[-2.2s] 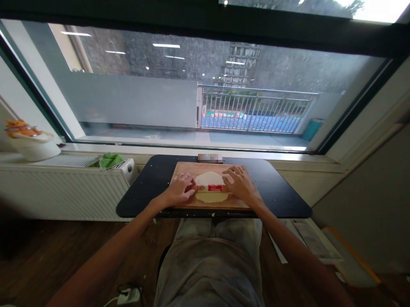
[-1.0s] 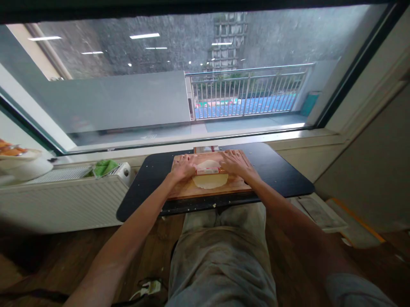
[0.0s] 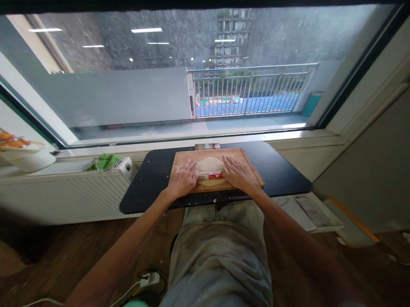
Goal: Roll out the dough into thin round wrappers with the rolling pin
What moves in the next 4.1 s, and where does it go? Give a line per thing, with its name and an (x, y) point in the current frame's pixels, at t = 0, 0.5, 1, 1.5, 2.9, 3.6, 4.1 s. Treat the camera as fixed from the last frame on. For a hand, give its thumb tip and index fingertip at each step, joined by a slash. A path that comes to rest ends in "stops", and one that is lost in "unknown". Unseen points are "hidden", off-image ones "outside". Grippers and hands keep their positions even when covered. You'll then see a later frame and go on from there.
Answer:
wooden rolling pin with red label: (210, 176) (209, 175) (209, 166) (209, 170) (208, 166) stops
left hand: (196, 173)/(199, 165) (196, 169)/(197, 160) (195, 153)/(192, 144) (195, 162)/(193, 153) (199, 158)/(199, 148) (198, 152)/(199, 145) (199, 149)/(199, 146)
right hand: (224, 169)/(220, 158) (222, 166)/(223, 155) (221, 151)/(217, 146) (221, 164)/(216, 159) (219, 152)/(217, 147) (221, 144)/(222, 139) (217, 150)/(218, 147)

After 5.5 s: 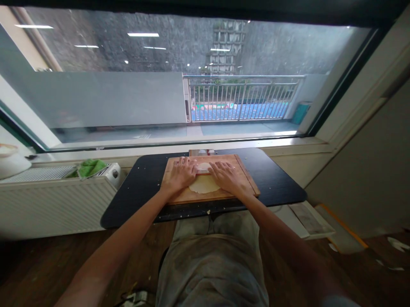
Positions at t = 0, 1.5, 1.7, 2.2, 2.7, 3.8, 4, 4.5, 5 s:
wooden rolling pin with red label: (203, 171) (204, 181) (203, 176) (204, 180) (204, 174) (204, 171) (203, 170) (203, 176) (203, 171)
left hand: (196, 167)/(195, 164) (196, 187)/(195, 176) (196, 178)/(196, 168) (194, 181)/(196, 173) (195, 173)/(195, 164) (195, 167)/(194, 161) (195, 165)/(190, 159) (195, 175)/(190, 166) (195, 162)/(189, 157)
right hand: (210, 171)/(209, 164) (213, 185)/(213, 175) (212, 177)/(212, 169) (214, 179)/(213, 177) (213, 171)/(212, 166) (213, 168)/(210, 163) (214, 166)/(209, 164) (213, 170)/(213, 172) (214, 164)/(210, 160)

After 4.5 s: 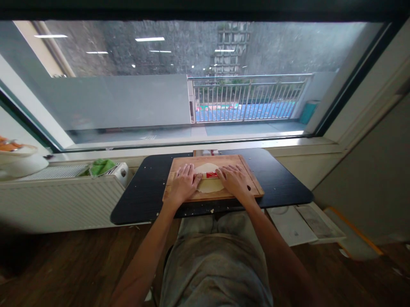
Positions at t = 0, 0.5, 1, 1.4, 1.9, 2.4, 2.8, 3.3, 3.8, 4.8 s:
wooden rolling pin with red label: (208, 176) (207, 171) (208, 172) (208, 171) (209, 170) (208, 166) (209, 168) (209, 168) (208, 170) (208, 172)
left hand: (199, 175)/(195, 166) (199, 162)/(194, 157) (201, 170)/(200, 170) (209, 175)/(202, 172) (206, 171)/(203, 171) (207, 162)/(202, 164) (208, 169)/(204, 170) (207, 164)/(204, 166) (208, 173)/(204, 169) (205, 173)/(203, 170)
right hand: (217, 170)/(217, 173) (218, 164)/(214, 160) (216, 168)/(215, 168) (212, 166)/(212, 167) (211, 167)/(209, 165) (212, 160)/(210, 158) (211, 166)/(212, 166) (211, 163)/(210, 163) (211, 169)/(210, 167) (207, 175)/(208, 168)

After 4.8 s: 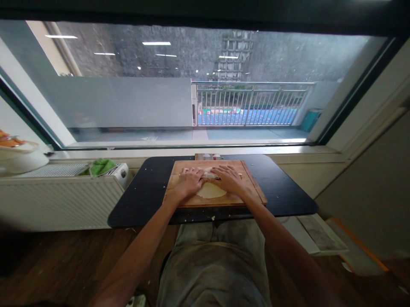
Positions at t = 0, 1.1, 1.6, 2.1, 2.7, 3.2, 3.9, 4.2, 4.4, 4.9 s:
left hand: (206, 177)/(204, 174) (196, 180)/(198, 173) (201, 175)/(201, 174) (203, 182)/(203, 176) (209, 173)/(204, 175) (204, 181)/(203, 177) (212, 174)/(209, 174) (208, 180)/(205, 176) (208, 177)/(205, 176) (214, 175)/(210, 175)
right hand: (208, 179)/(209, 171) (221, 180)/(217, 172) (213, 178)/(216, 175) (214, 182)/(216, 173) (212, 172)/(213, 175) (218, 179)/(220, 177) (214, 176)/(210, 173) (220, 177)/(216, 175) (218, 178)/(215, 176) (212, 175)/(209, 173)

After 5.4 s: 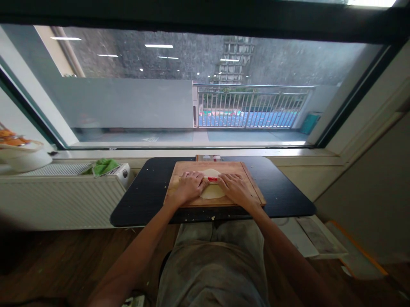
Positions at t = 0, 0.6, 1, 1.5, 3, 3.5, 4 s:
left hand: (207, 180)/(204, 178) (208, 177)/(205, 179) (205, 179)/(203, 178) (206, 171)/(204, 172) (197, 181)/(199, 176) (196, 167)/(196, 164) (197, 170)/(196, 166)
right hand: (220, 182)/(218, 179) (220, 180)/(215, 176) (221, 179)/(218, 178) (212, 172)/(210, 171) (214, 183)/(213, 171) (213, 170)/(209, 164) (213, 177)/(211, 173)

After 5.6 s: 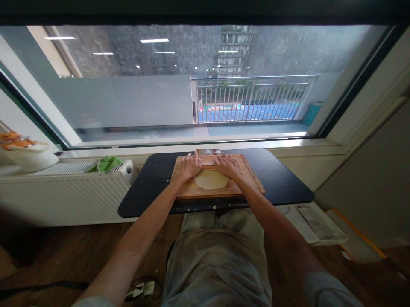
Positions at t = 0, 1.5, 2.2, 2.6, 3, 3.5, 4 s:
left hand: (199, 159)/(196, 152) (199, 159)/(199, 160) (200, 161)/(199, 162) (200, 159)/(200, 157) (200, 159)/(198, 153) (199, 155)/(197, 150) (199, 152)/(197, 149)
right hand: (216, 162)/(214, 160) (216, 160)/(218, 152) (216, 161)/(218, 154) (216, 159)/(217, 152) (217, 158)/(216, 151) (216, 153)/(217, 150) (219, 150)/(218, 148)

